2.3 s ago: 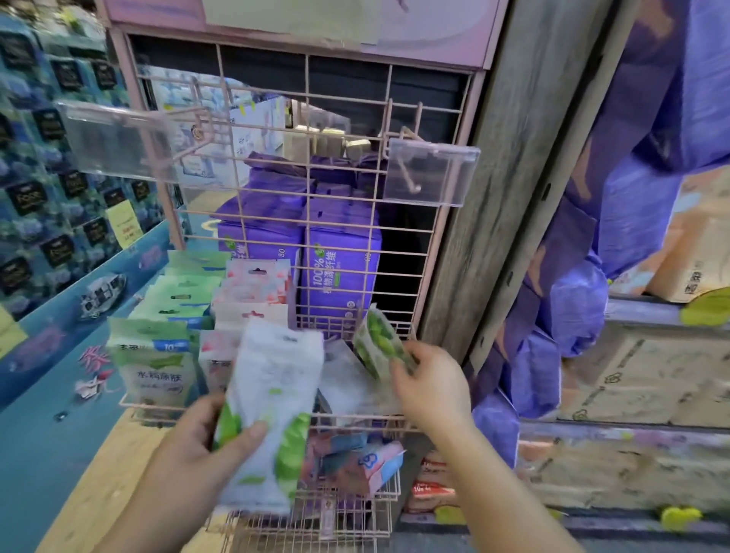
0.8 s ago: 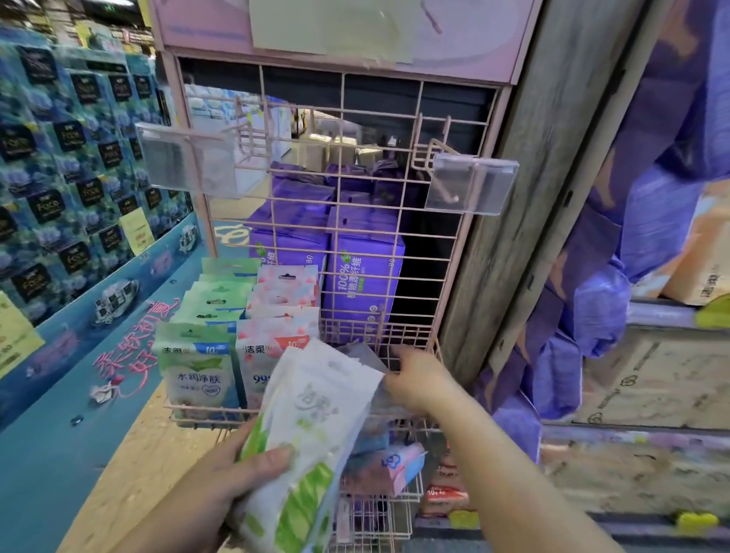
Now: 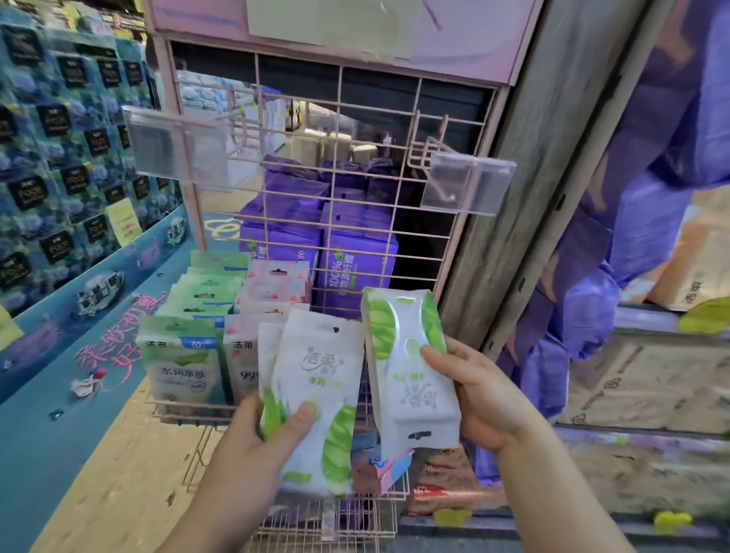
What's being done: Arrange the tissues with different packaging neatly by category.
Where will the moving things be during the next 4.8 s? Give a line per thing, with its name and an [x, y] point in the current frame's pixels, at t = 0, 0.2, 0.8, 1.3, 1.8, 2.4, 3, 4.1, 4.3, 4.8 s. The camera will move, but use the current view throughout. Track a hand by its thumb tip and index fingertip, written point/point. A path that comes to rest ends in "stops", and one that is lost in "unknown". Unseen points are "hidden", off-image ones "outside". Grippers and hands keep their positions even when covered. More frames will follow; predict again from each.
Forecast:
white wipes pack with green leaves: [270, 371] [292, 370] [304, 405] [334, 372] [395, 306] [395, 299] [386, 296] [399, 294] stops
white wipes pack with green leaves: [316, 405] [332, 406] [335, 501] [376, 450] [388, 329] [390, 318] [399, 315] [403, 310] stops
white wipes pack with green leaves: [411, 371] [430, 390] [386, 417] [419, 372] [389, 351] [387, 344] [401, 342] [403, 331] [405, 333] [407, 339]
left hand: [315, 404]/[304, 388] [339, 410]/[328, 397] [337, 428]/[336, 428] [368, 396]/[363, 394] [392, 358]/[373, 339] [380, 354]/[375, 313] [392, 363]/[387, 326] [403, 377]/[397, 334] [404, 378]/[399, 342] [314, 521]/[329, 510]
right hand: [418, 356]/[401, 348] [437, 390]/[411, 358] [392, 364]/[406, 308] [434, 396]/[430, 399] [387, 361]/[384, 336] [390, 351]/[394, 302] [397, 344]/[412, 319] [400, 350]/[424, 338] [399, 351]/[421, 342] [383, 477]/[381, 489]

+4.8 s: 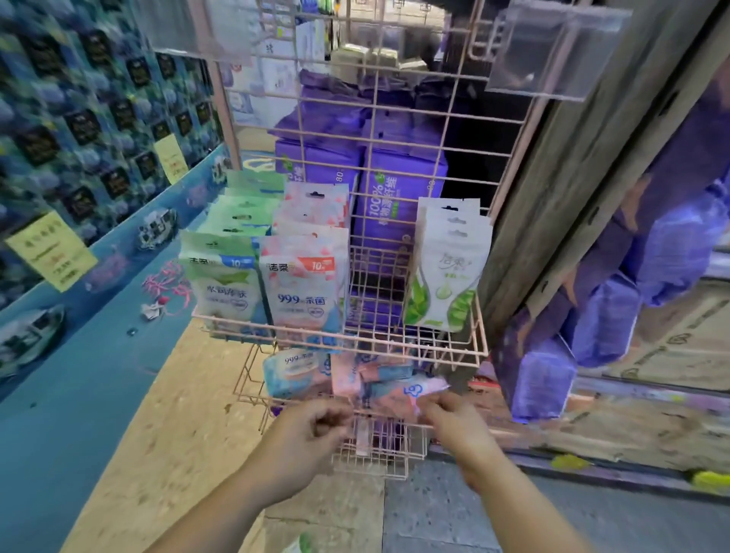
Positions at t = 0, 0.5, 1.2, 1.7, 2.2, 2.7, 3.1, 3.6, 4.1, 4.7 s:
bunch of tall pink and blue wipes packs: [307, 268] [307, 268] [310, 264] [311, 259] [334, 257] [325, 256] [357, 240] [358, 267] [346, 265] [358, 269]
left hand: [348, 434]/[362, 426] [221, 320]/[215, 302] [217, 257]/[189, 218] [317, 303]/[312, 272] [344, 278]/[333, 251] [351, 246]/[341, 231] [380, 245]/[360, 225] [311, 200]/[368, 228] [295, 195]/[357, 220] [295, 204]/[347, 240]
right hand: [415, 404]/[412, 414] [300, 296]/[352, 246] [297, 304]/[328, 241] [308, 301]/[333, 235] [324, 299]/[343, 245] [314, 292]/[327, 238] [339, 276]/[358, 223] [345, 298]/[357, 246] [329, 274]/[357, 218] [329, 283]/[366, 238]

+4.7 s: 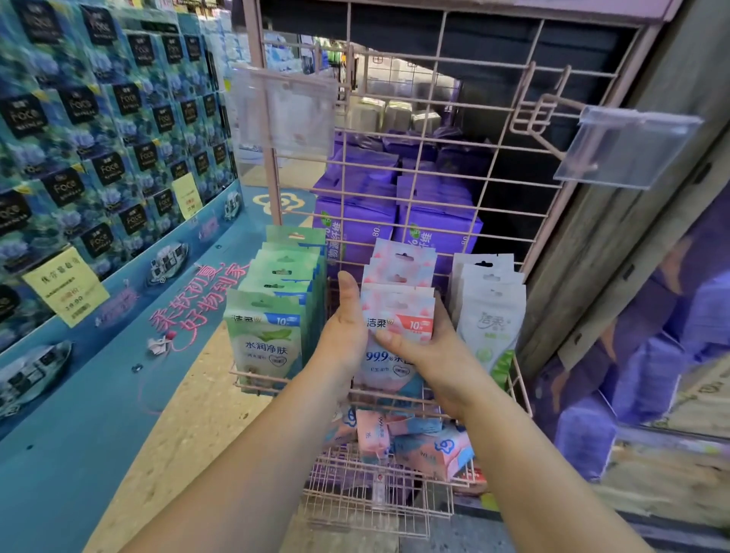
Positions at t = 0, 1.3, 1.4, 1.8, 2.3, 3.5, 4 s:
left hand: [349, 269]/[384, 293] [379, 377]/[359, 314] [353, 393]/[353, 342] [284, 355]/[277, 325] [282, 356]/[265, 320] [391, 427]/[369, 429] [353, 465]/[330, 434]
right hand: [371, 340]/[403, 291] [386, 377]/[430, 308] [395, 383]/[420, 339] [282, 364]/[313, 310] [308, 364]/[306, 340] [452, 432]/[456, 438] [374, 468]/[375, 458]

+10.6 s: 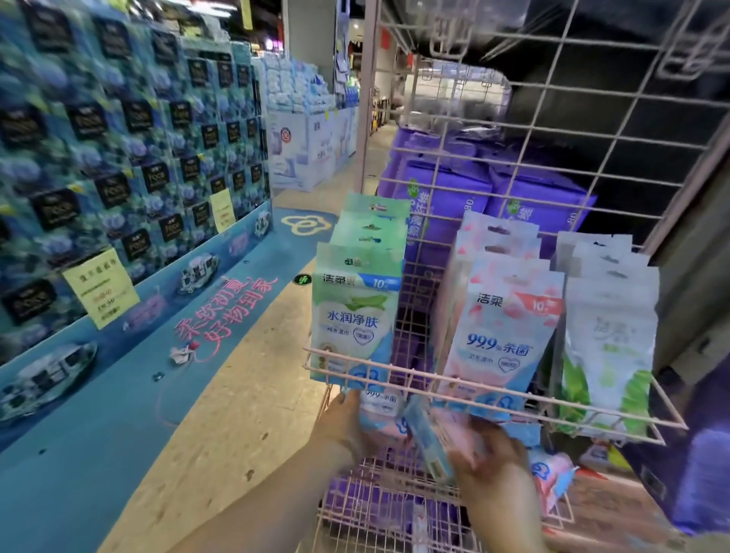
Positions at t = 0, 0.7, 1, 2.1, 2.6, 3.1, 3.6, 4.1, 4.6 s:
small blue and pink wipes pack: [382, 410] [379, 400] [379, 400] [369, 398] [384, 399] [390, 396] stops
small blue and pink wipes pack: [443, 438] [439, 447] [419, 446] [373, 446] [374, 444] [376, 437] [382, 423] [390, 442] [385, 441]
small blue and pink wipes pack: [513, 431] [513, 431] [513, 431] [513, 431] [513, 431] [513, 431] [513, 431] [513, 431] [479, 428]
left hand: [383, 448]/[367, 404] [366, 449]/[387, 436] [382, 470]/[389, 417] [354, 457]/[353, 416] [354, 454]/[354, 412] [361, 447]/[357, 412] [365, 456]/[356, 387] [370, 450]/[357, 412] [368, 439]/[361, 419]
right hand: [453, 459]/[466, 419] [458, 473]/[450, 439] [440, 464]/[433, 434] [383, 420]/[395, 409] [387, 425]/[399, 403] [406, 409]/[406, 413] [394, 449]/[402, 408] [394, 459]/[407, 430] [462, 421]/[474, 422]

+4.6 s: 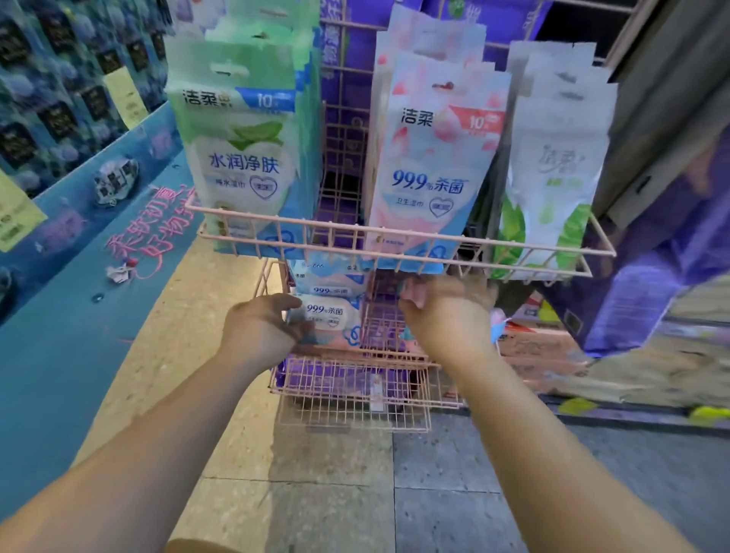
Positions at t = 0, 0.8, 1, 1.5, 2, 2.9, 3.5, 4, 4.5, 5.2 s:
small blue and pink wipes pack: [326, 319] [324, 316] [324, 316] [324, 316] [324, 316] [324, 316] [324, 316] [324, 316] [324, 316] [343, 317]
small blue and pink wipes pack: [417, 293] [379, 327] [391, 326] [387, 300] [395, 288] [425, 281] [414, 283] stops
small blue and pink wipes pack: [493, 325] [493, 325] [493, 325] [493, 325] [463, 328] [443, 330] [428, 329] [432, 325] [429, 315] [408, 327]
left hand: [308, 319]/[301, 303] [379, 329]/[377, 310] [390, 334]/[389, 314] [377, 333]/[363, 284] [397, 301]/[365, 277] [414, 293]/[394, 291] [394, 289]/[383, 283] [424, 334]/[423, 328] [414, 315]/[413, 291] [332, 310]/[314, 290]
right hand: [400, 287]/[414, 290] [425, 327]/[430, 302] [398, 319]/[416, 315] [420, 311]/[436, 279] [459, 344]/[482, 302] [460, 328]/[452, 312] [430, 293]/[437, 307] [448, 328]/[450, 303] [440, 313]/[443, 288] [418, 323]/[434, 290]

